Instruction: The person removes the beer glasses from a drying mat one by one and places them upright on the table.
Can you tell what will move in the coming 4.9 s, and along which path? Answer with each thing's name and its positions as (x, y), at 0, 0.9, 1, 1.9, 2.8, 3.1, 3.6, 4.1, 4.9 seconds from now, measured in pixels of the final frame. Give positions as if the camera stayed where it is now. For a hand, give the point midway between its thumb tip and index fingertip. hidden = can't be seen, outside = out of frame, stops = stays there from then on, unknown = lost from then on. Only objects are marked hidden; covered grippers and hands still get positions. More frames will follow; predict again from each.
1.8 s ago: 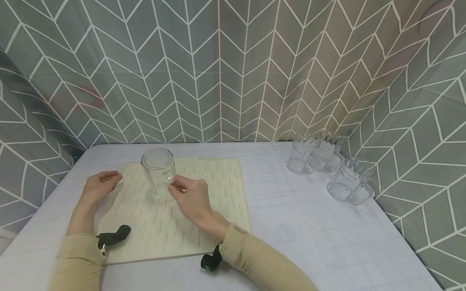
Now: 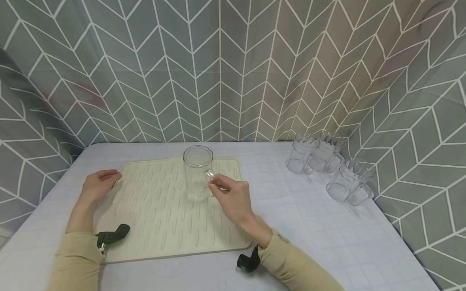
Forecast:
clear beer mug with handle: (198, 171) (226, 167) (229, 167) (248, 166) (247, 165) (247, 166) (246, 166) stops
left hand: (111, 173) (112, 173) (112, 173) (112, 173) (112, 172) (117, 166) (142, 159) (171, 160) (208, 173)
right hand: (206, 184) (236, 178) (240, 178) (261, 180) (259, 182) (259, 184) (258, 185) (257, 186) (253, 191)

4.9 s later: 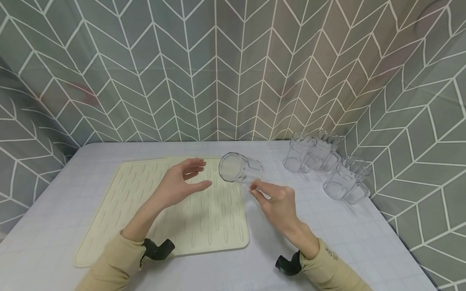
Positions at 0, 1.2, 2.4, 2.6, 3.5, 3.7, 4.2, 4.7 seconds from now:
clear beer mug with handle: (241, 169) (237, 176) (234, 176) (232, 174) (227, 168) stops
left hand: (205, 173) (223, 176) (222, 176) (219, 174) (212, 170) stops
right hand: (250, 191) (242, 201) (240, 199) (240, 196) (249, 187) stops

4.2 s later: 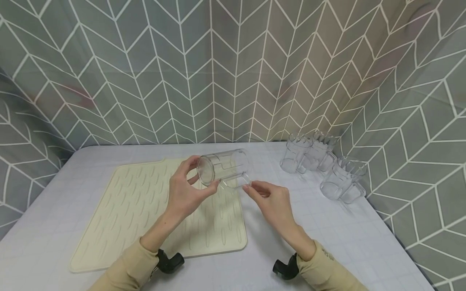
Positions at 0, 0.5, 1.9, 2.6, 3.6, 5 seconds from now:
clear beer mug with handle: (223, 167) (225, 166) (232, 164) (234, 167) stops
left hand: (207, 170) (208, 171) (216, 177) (220, 182) (219, 182) (166, 165)
right hand: (245, 187) (244, 187) (250, 184) (255, 181) stops

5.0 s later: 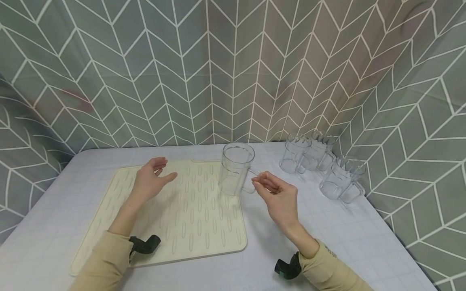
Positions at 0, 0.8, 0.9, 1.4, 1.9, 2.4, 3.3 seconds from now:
clear beer mug with handle: (235, 169) (242, 167) (245, 167) (261, 169) (277, 173) (293, 175) (308, 177)
left hand: (165, 167) (117, 172) (115, 173) (112, 175) unknown
right hand: (254, 183) (260, 181) (263, 181) (279, 182) (295, 185) (310, 188) (323, 193)

